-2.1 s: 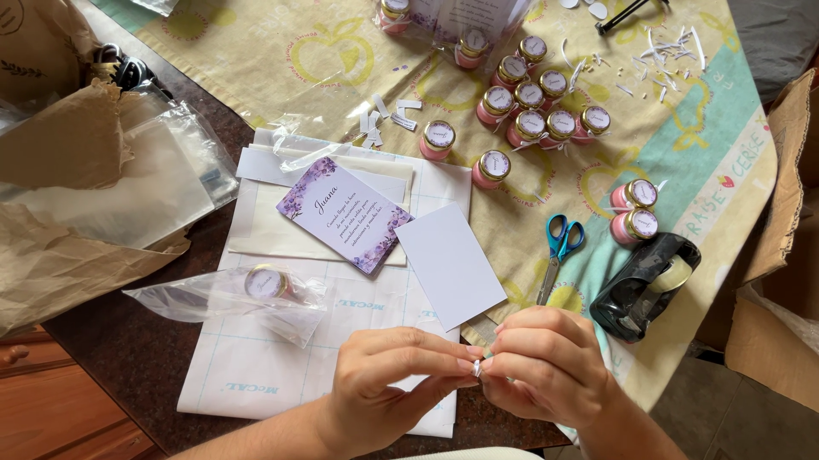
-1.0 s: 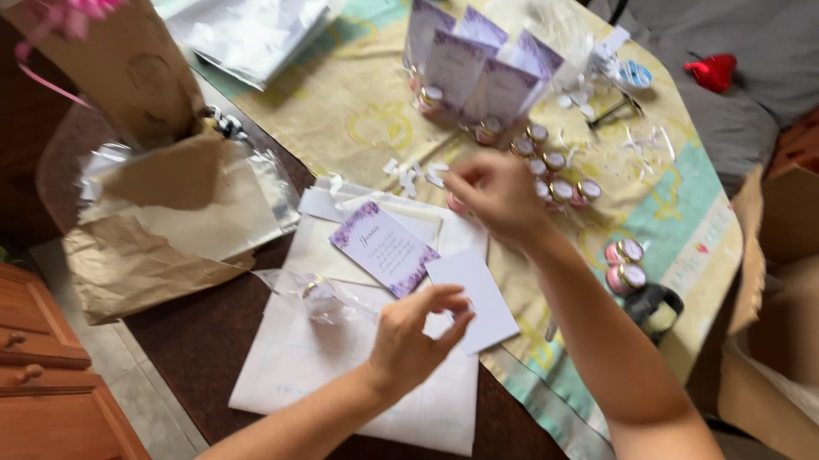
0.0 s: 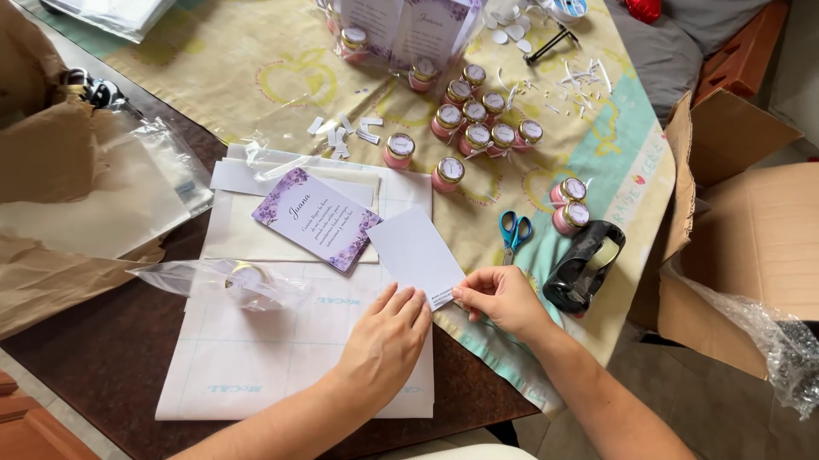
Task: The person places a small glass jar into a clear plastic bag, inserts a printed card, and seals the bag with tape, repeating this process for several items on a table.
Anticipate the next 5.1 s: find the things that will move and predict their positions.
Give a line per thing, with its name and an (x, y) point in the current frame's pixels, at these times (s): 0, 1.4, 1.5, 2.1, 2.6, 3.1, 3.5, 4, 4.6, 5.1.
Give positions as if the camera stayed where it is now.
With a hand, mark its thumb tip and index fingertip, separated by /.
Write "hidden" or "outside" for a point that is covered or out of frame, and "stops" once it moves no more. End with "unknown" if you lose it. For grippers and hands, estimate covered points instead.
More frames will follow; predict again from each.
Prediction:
purple floral printed card: (416, 256) (418, 257) (418, 259) (439, 269) (455, 279) (314, 227) (404, 219) (515, 217) (419, 292) (387, 302)
small pink jar with gold lid: (250, 284) (250, 284) (250, 284) (250, 284) (250, 284) (249, 286) (263, 287) (376, 301) stops
clear plastic bag: (228, 284) (228, 284) (228, 284) (228, 284) (228, 284) (229, 281) (266, 280) (377, 280) (375, 288) (377, 290)
left hand: (418, 331)/(429, 302) (433, 331)/(435, 296) (433, 328)/(436, 289) (409, 286)/(423, 287) (347, 346)/(351, 318) (180, 277)/(199, 267) (235, 287)/(274, 262) (333, 277)/(367, 246) (346, 269)/(375, 255) (346, 259)/(382, 261)
right hand: (452, 293)/(456, 298) (470, 253)/(462, 235) (455, 254)/(453, 235) (430, 322)/(421, 303) (523, 272)/(517, 254) (437, 241)/(452, 218) (511, 237)/(529, 209) (618, 245)/(650, 220) (521, 306)/(521, 298) (448, 315)/(432, 308)

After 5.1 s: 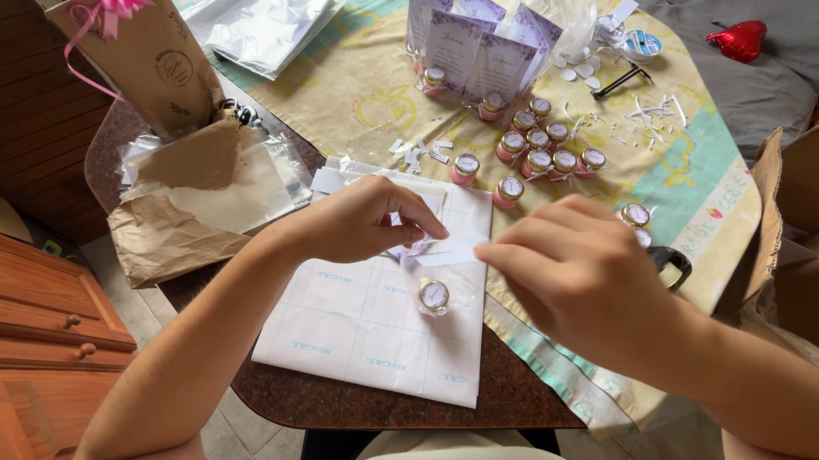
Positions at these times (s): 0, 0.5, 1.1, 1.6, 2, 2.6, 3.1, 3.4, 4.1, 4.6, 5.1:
purple floral printed card: (448, 256) (451, 244) (444, 246) (429, 248) (441, 243) (420, 239) (437, 240) (429, 243) (431, 246) (433, 247) (438, 246)
small pink jar with gold lid: (434, 296) (431, 296) (425, 285) (426, 283) (425, 285) (420, 280) (417, 276) (416, 276) (417, 276) (423, 277) (424, 278)
clear plastic bag: (438, 277) (437, 275) (435, 266) (428, 265) (434, 261) (420, 254) (430, 256) (424, 258) (428, 257) (431, 259) (435, 256)
left hand: (418, 234)/(446, 239) (393, 229)/(450, 243) (415, 226)/(438, 227) (445, 237)/(454, 225) (438, 233)/(439, 214) (388, 226)/(394, 221) (411, 226)/(417, 230) (415, 231)/(416, 222) (408, 230)/(411, 225) (409, 226)/(409, 224) (411, 223)/(413, 218)
right hand: (493, 255)/(482, 253) (498, 224)/(495, 224) (471, 237)/(470, 236) (456, 231)/(456, 236) (501, 235)/(497, 221) (465, 285)/(470, 282) (451, 252)/(462, 197) (452, 223)/(444, 221) (459, 219)/(449, 217) (462, 248)/(456, 186) (473, 273)/(480, 274)

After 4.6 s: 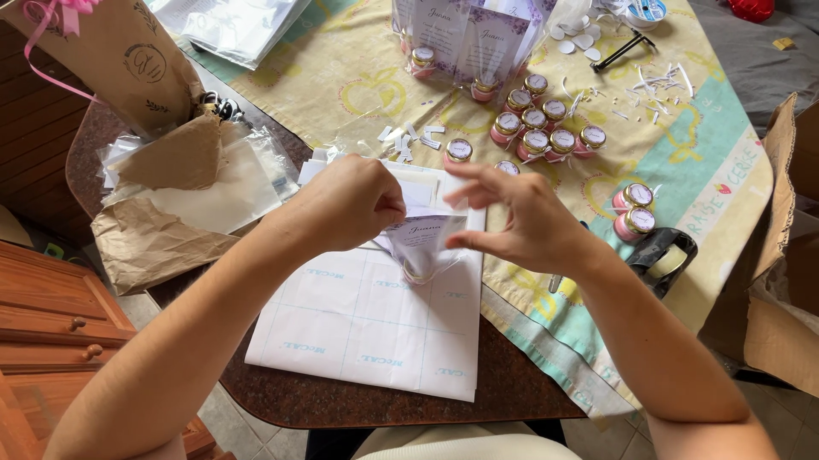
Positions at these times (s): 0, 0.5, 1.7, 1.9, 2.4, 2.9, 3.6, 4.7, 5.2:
purple floral printed card: (422, 239) (427, 237) (432, 238) (437, 238) (436, 239) (438, 232) stops
piece of clear tape: hidden hidden hidden hidden hidden hidden (641, 286) (607, 322) (608, 328)
left hand: (395, 219)/(396, 216) (397, 215)/(398, 210) (396, 229)/(410, 216) (408, 232)/(413, 219) (399, 221)/(411, 217) (505, 308)/(517, 303) (621, 290)/(617, 284) (601, 312)/(589, 317) (603, 332)/(589, 334)
right hand: (449, 240)/(441, 175) (468, 262)/(475, 262) (472, 217)/(468, 225) (475, 208)/(472, 213) (479, 219)/(477, 220) (743, 294)/(747, 282) (656, 298)/(649, 299) (618, 328)/(614, 335) (620, 329)/(613, 333)

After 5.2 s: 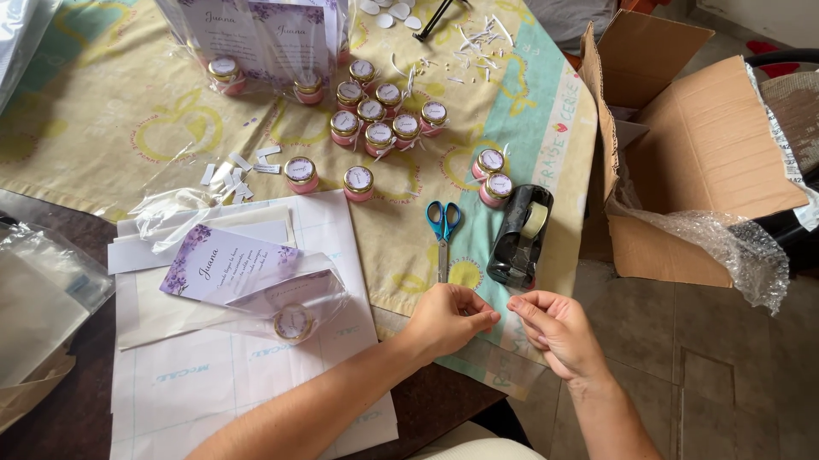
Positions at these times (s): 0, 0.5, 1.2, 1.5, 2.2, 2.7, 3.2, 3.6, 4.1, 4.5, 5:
purple floral printed card: (287, 295) (287, 295) (287, 295) (287, 295) (287, 295) (287, 295) (300, 290) (360, 352) (368, 359) (327, 376) (323, 378)
small pink jar with gold lid: (294, 323) (294, 323) (294, 323) (294, 323) (294, 323) (294, 323) (294, 326) (352, 369) hidden hidden hidden
clear plastic bag: (294, 305) (294, 305) (294, 305) (294, 305) (294, 305) (294, 305) (304, 301) (360, 353) (372, 345) (328, 372) (325, 372)
blue-handled scissors: (443, 238) (442, 237) (602, 346) (560, 329) (529, 353) (525, 367) (519, 386) stops
piece of clear tape: (503, 308) (504, 310) (512, 317) (512, 318) (480, 359) (431, 390) (405, 373) (393, 355) (375, 331) (358, 308) (361, 323)
left hand: (499, 316)/(488, 322) (496, 319)/(493, 323) (500, 315)/(493, 323) (498, 319)/(497, 325) (471, 358)/(462, 374) (417, 394)/(416, 391) (270, 362)/(272, 323) (340, 408)/(334, 378) (364, 324)/(378, 284) (300, 362)/(290, 344) (294, 370)/(298, 362)
right hand: (514, 304)/(510, 309) (446, 202)/(445, 212) (606, 366)/(627, 367) (563, 352)/(583, 354) (531, 345)/(533, 339) (438, 383)/(453, 387) (417, 367)/(407, 322) (405, 387)/(417, 298) (390, 365)/(455, 293) (370, 327)/(406, 229) (367, 333)/(379, 247)

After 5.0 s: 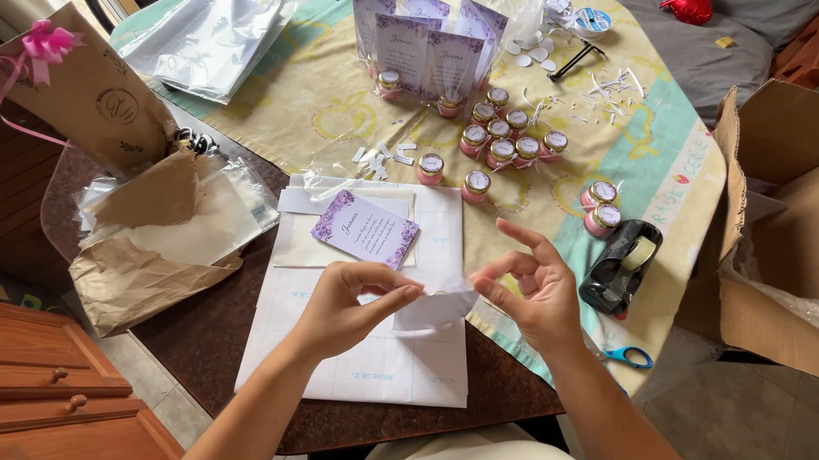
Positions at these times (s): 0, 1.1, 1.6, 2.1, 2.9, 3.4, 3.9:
piece of clear tape: (470, 280) (472, 275) (480, 297) (458, 289) hidden hidden hidden
left hand: (418, 292)/(420, 288) (394, 293)/(403, 290) (380, 300)/(400, 312) (418, 303)/(441, 310) (399, 313)/(457, 276) stops
right hand: (473, 288)/(499, 222) (481, 288)/(518, 214) (499, 306)/(511, 236) (466, 291)/(490, 221) (441, 313)/(441, 311) (430, 307)/(442, 307) (436, 300)/(449, 314)

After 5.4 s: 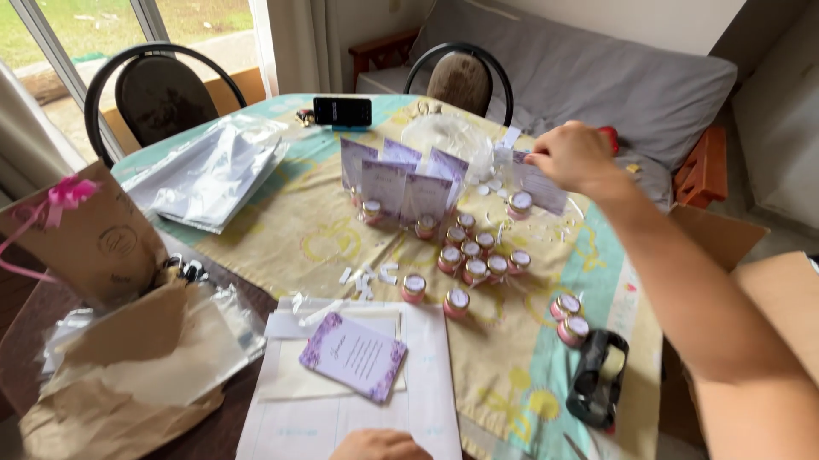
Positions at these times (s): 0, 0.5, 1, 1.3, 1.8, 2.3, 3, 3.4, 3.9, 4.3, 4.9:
purple floral printed card: (539, 183) (484, 181) stops
small pink jar with gold lid: (518, 204) (468, 198) (474, 202) stops
clear plastic bag: (534, 190) (481, 187) stops
purple floral printed card: (353, 355) (353, 355) (353, 355) (353, 355) (358, 354) (370, 352) (422, 376) stops
right hand: (525, 157)/(535, 163) (479, 162)/(482, 160) (556, 184)/(553, 168) (614, 429)/(592, 413) outside outside outside/(471, 458) (273, 301)/(274, 290) (254, 315)/(232, 314) (218, 339)/(257, 317) (230, 335)/(245, 331)

